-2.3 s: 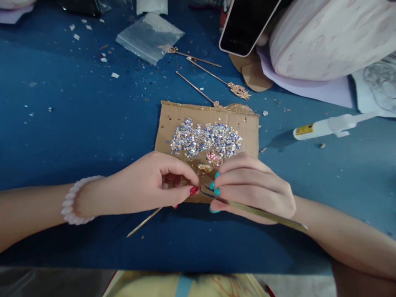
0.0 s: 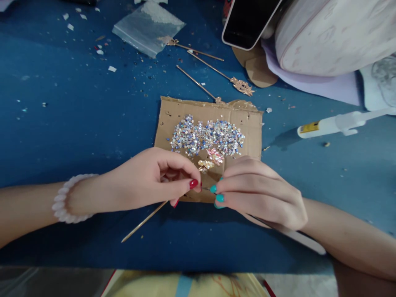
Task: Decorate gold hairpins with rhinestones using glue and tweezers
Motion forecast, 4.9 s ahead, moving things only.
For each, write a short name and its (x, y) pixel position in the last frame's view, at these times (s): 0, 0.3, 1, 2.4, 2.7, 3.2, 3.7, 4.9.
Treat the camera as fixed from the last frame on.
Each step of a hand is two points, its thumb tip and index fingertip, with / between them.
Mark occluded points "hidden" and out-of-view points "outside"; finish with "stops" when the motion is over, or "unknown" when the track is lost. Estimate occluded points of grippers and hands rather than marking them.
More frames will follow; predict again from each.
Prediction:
metal tweezers: (262, 221) (263, 221) (262, 226) (266, 226) (265, 226) (265, 226) (273, 230) (278, 237)
left hand: (190, 188)/(199, 190) (191, 188)/(199, 190) (190, 189)/(199, 192) (183, 192)/(184, 187) (185, 193)/(186, 187) (188, 189)/(188, 186) (193, 193)/(192, 189) (193, 194)/(190, 192)
right hand: (222, 204)/(221, 206) (221, 202)/(221, 207) (231, 206)/(223, 210) (224, 204)/(223, 206) (226, 205)/(223, 205) (226, 204)/(223, 206) (222, 203)/(222, 205) (241, 212)/(227, 220)

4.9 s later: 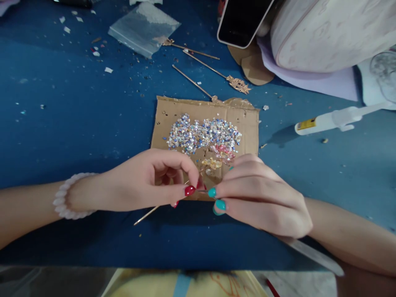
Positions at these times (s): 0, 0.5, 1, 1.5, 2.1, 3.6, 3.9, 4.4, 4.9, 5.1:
gold hairpin with pink flower ornament: (189, 181) (189, 181) (189, 182) (189, 182) (189, 182) (195, 170) stops
metal tweezers: (271, 232) (270, 231) (271, 234) (273, 233) (269, 230) (234, 207) (241, 202) (243, 203) (240, 205) (242, 207)
left hand: (190, 192)/(187, 190) (190, 191)/(192, 190) (190, 191)/(193, 193) (188, 191)/(191, 192) (190, 191)/(193, 192) (189, 183)/(204, 188) (190, 183)/(209, 185) (188, 182)/(208, 185) (187, 183)/(205, 187) (189, 184)/(206, 189)
right hand: (235, 208)/(222, 216) (234, 208)/(222, 216) (232, 209)/(221, 215) (231, 207)/(221, 213) (229, 205)/(219, 217) (217, 185)/(210, 183) (220, 181)/(215, 180) (221, 182)/(213, 181) (222, 183)/(212, 184) (223, 182)/(214, 187)

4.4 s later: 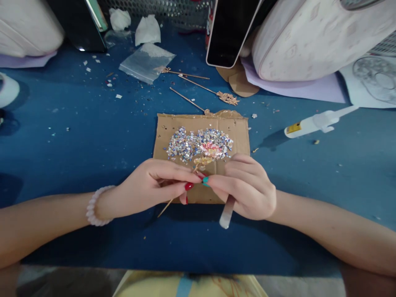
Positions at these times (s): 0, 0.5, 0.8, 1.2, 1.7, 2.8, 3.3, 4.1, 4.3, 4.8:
gold hairpin with pink flower ornament: (192, 173) (192, 175) (192, 175) (182, 166) (182, 162) (179, 160) stops
metal tweezers: (231, 200) (230, 203) (231, 205) (220, 218) (234, 222) (250, 147) (250, 147) (247, 151) (243, 156) (245, 150)
left hand: (186, 186)/(202, 187) (185, 186)/(200, 189) (187, 187)/(200, 191) (186, 180)/(180, 188) (183, 175)/(178, 178) (176, 166)/(183, 151) (176, 166)/(182, 152) (176, 167)/(180, 155) stops
right hand: (212, 183)/(206, 183) (213, 184)/(206, 186) (215, 183)/(207, 188) (200, 208)/(220, 207) (207, 229)/(215, 205) (230, 149)/(230, 151) (231, 147)/(229, 152) (229, 151)/(229, 155) (227, 155)/(226, 157) (229, 149)/(227, 153)

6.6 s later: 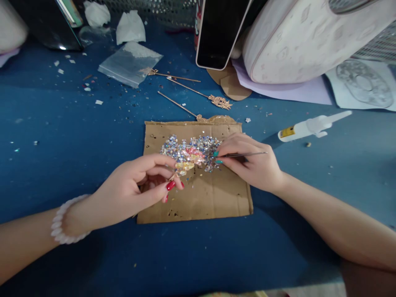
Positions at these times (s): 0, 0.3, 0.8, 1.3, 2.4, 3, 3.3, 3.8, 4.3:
gold hairpin with pink flower ornament: (173, 176) (173, 176) (172, 176) (180, 185) (181, 188) stops
metal tweezers: (238, 155) (237, 154) (241, 157) (260, 207) (252, 209) stops
left hand: (171, 182)/(175, 168) (171, 182)/(176, 168) (171, 181)/(175, 167) (179, 196)/(183, 178) (180, 196)/(185, 181) stops
right hand: (220, 154)/(216, 160) (220, 153)/(216, 159) (221, 157)/(219, 163) (217, 198)/(215, 203) (210, 197)/(208, 200) stops

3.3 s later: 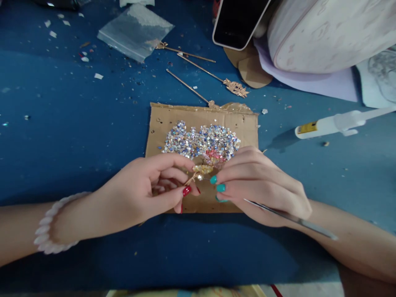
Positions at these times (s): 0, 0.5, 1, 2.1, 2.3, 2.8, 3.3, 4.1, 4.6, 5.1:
gold hairpin with pink flower ornament: (189, 180) (189, 180) (189, 180) (177, 164) stops
metal tweezers: (272, 210) (272, 209) (272, 208) (257, 141) (259, 142) (254, 147) (255, 147) (258, 150) (255, 135) (262, 136)
left hand: (188, 190)/(194, 173) (189, 191)/(193, 173) (188, 189)/(193, 174) (175, 171)/(176, 168) stops
right hand: (221, 194)/(219, 196) (220, 193)/(219, 195) (219, 195)/(221, 196) (231, 141)/(230, 145) (233, 140)/(231, 145) (231, 145)/(230, 151) (233, 146)/(230, 152) (235, 146)/(230, 154) (233, 133)/(229, 138) (236, 140)/(233, 145)

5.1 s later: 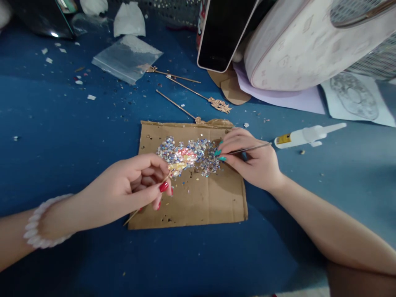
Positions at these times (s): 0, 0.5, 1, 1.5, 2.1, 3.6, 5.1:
metal tweezers: (243, 149) (243, 150) (245, 150) (243, 144) (237, 150) (230, 148) (233, 150)
left hand: (164, 182)/(164, 179) (163, 182)/(165, 178) (162, 182)/(165, 178) (166, 182)/(165, 177) (165, 180)/(166, 170) (167, 177)/(166, 173) (165, 179)/(167, 175)
right hand: (221, 152)/(218, 157) (222, 152)/(219, 155) (226, 152)/(222, 154) (223, 148)/(222, 147) (223, 151)/(219, 153) (217, 149)/(215, 151) (221, 149)/(219, 153)

